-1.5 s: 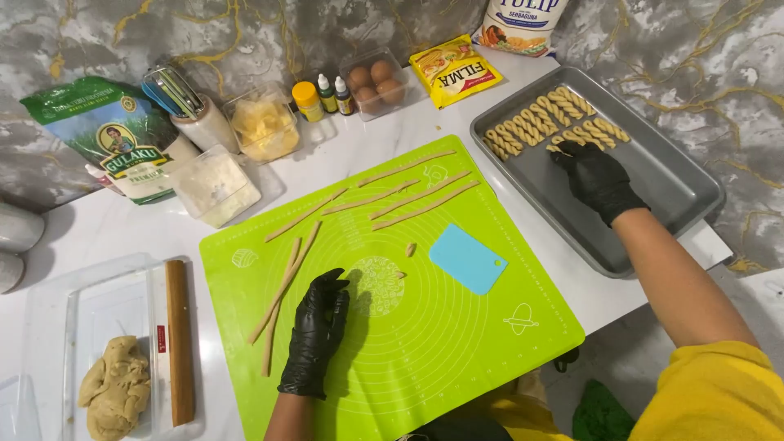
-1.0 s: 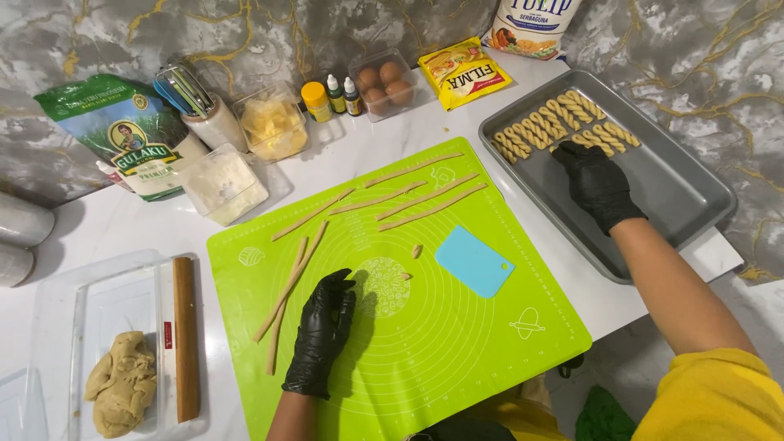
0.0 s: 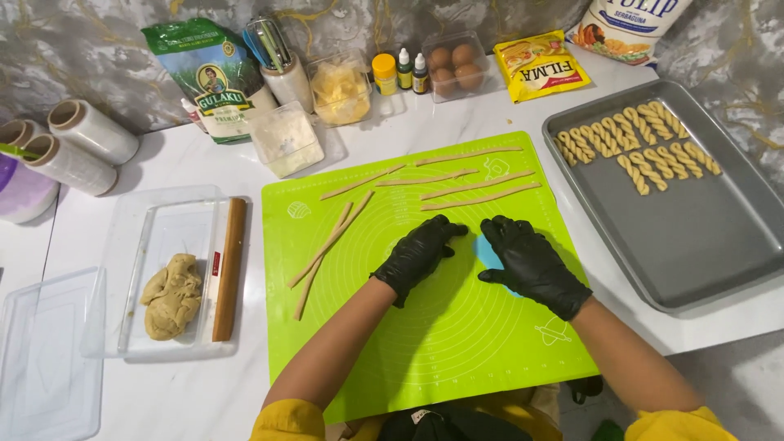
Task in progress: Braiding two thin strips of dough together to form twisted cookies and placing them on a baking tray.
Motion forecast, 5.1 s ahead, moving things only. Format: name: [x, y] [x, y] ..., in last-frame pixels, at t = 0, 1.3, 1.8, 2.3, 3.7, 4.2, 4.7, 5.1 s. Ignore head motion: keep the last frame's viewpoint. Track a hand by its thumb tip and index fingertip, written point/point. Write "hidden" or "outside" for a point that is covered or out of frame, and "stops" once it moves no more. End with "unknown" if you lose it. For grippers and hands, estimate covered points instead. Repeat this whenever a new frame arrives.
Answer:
thin dough strip: [333, 239] [333, 239] [335, 236] [335, 235] [417, 256] stops
blue plastic dough scraper: [497, 260] [512, 247] [514, 248] [509, 237] [544, 237] stops
left hand: [467, 228]/[464, 233] [301, 228]/[299, 226] [310, 267]/[309, 262] [318, 266]/[307, 264] [377, 254]/[386, 245] [377, 265]/[368, 260] [366, 278]/[371, 260] [365, 274]/[370, 261]
right hand: [477, 275]/[481, 224] [494, 248]/[504, 210] [489, 248]/[506, 208] [488, 248]/[482, 218] [443, 268]/[435, 250] [456, 255]/[448, 241] [466, 253]/[462, 234] [469, 251]/[462, 241]

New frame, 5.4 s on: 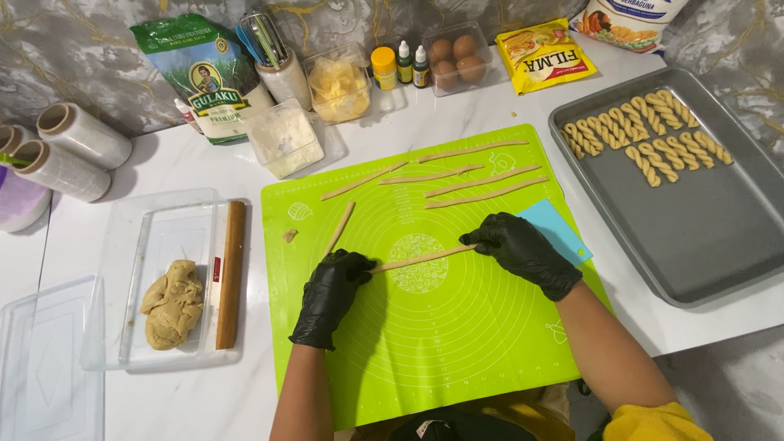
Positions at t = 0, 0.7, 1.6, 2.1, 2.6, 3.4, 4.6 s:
left hand: [370, 276]/[375, 264] [382, 266]/[385, 258] [399, 268]/[400, 255] [407, 264]/[406, 252] [412, 263]/[410, 253] [409, 267]/[406, 245] [382, 266]/[383, 259]
right hand: [474, 251]/[466, 243] [464, 250]/[457, 240] [445, 254]/[440, 243] [435, 253]/[432, 244] [423, 262]/[417, 248] [427, 264]/[419, 242] [460, 253]/[449, 243]

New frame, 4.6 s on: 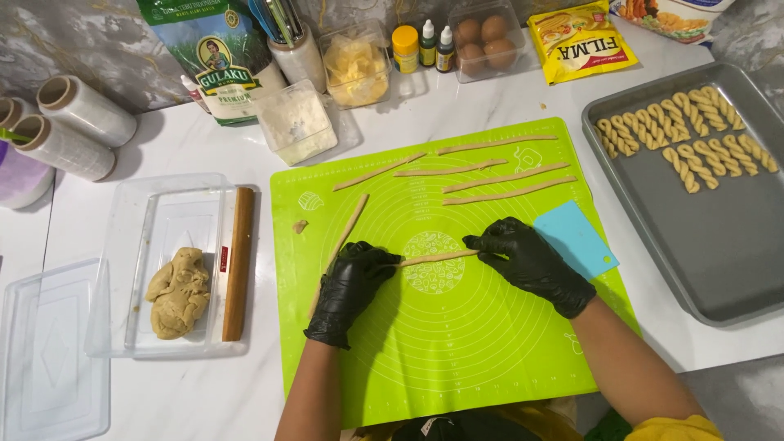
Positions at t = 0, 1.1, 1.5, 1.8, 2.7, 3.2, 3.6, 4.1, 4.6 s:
left hand: [398, 267]/[398, 259] [433, 267]/[430, 250] [440, 261]/[434, 245] [437, 261]/[431, 248] [415, 268]/[414, 254] [382, 274]/[383, 264] [392, 273]/[394, 257] [411, 277]/[413, 252] [430, 267]/[427, 255]
right hand: [479, 256]/[468, 245] [453, 255]/[446, 243] [445, 257]/[438, 246] [442, 258]/[439, 250] [448, 259]/[444, 249] [476, 254]/[471, 246] [480, 254]/[475, 240] [460, 259]/[458, 249] [441, 260]/[442, 250]

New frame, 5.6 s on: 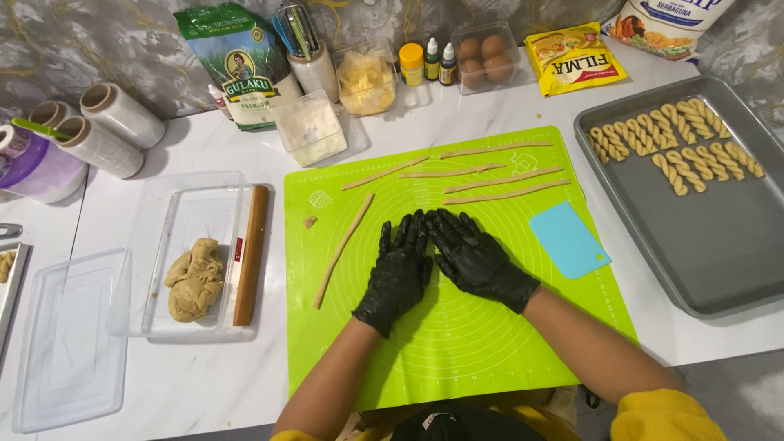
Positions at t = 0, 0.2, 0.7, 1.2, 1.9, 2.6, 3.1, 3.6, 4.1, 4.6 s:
left hand: [432, 264]/[428, 227] [430, 280]/[429, 247] [439, 275]/[433, 243] [435, 262]/[431, 226] [438, 265]/[436, 227] [436, 272]/[435, 234] [427, 257]/[423, 222] [436, 269]/[426, 233] [433, 263]/[425, 226] [447, 286]/[434, 247]
right hand: [437, 264]/[425, 231] [444, 274]/[432, 247] [440, 273]/[432, 246] [434, 263]/[428, 231] [436, 266]/[430, 234] [437, 274]/[433, 239] [430, 269]/[422, 238] [440, 292]/[430, 262] [439, 264]/[432, 233] [453, 278]/[448, 245]

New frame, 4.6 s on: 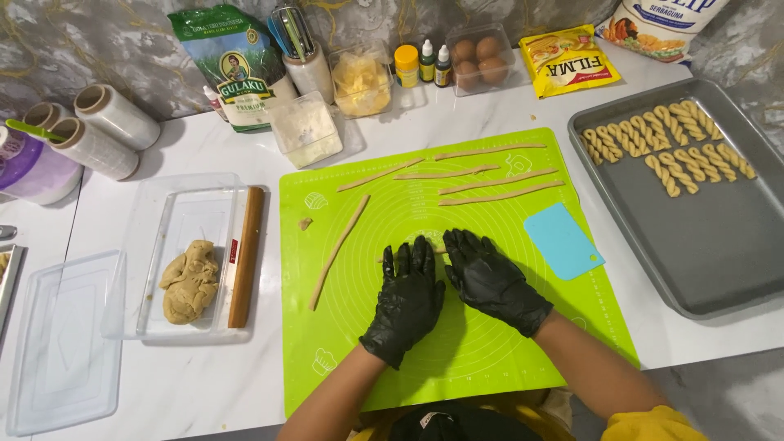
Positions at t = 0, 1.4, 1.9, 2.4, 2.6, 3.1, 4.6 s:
left hand: [443, 286]/[430, 247] [402, 261]/[407, 232] [424, 268]/[414, 229] [431, 285]/[422, 248] [440, 276]/[429, 236] [451, 288]/[442, 251] [419, 287]/[412, 261]
right hand: [449, 277]/[444, 245] [446, 268]/[443, 228] [451, 263]/[450, 228] [450, 284]/[453, 247] [448, 267]/[450, 229] [451, 276]/[454, 246] [445, 282]/[450, 234]

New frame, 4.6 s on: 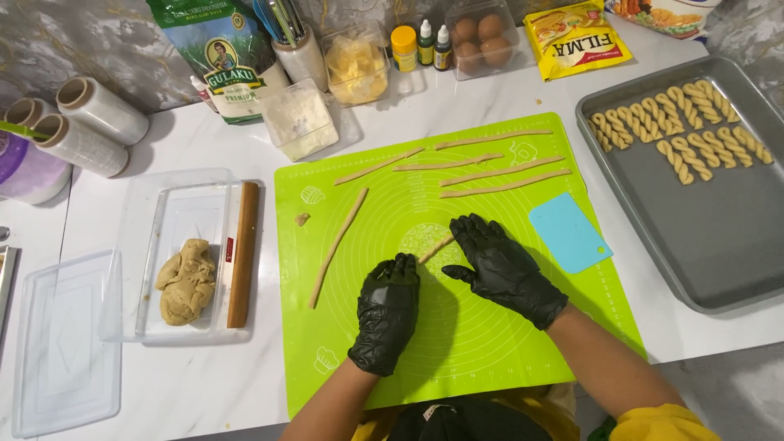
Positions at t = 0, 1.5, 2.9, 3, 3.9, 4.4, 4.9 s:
left hand: [420, 281]/[412, 255] [418, 287]/[404, 248] [380, 249]/[384, 232] [382, 260]/[387, 232] [377, 263]/[377, 238] [380, 253]/[381, 243] [387, 244]/[385, 233]
right hand: [447, 276]/[451, 227] [465, 278]/[459, 237] [482, 242]/[480, 231] [478, 242]/[474, 230] [488, 242]/[480, 228] [480, 237]/[482, 228] [468, 235]/[466, 222]

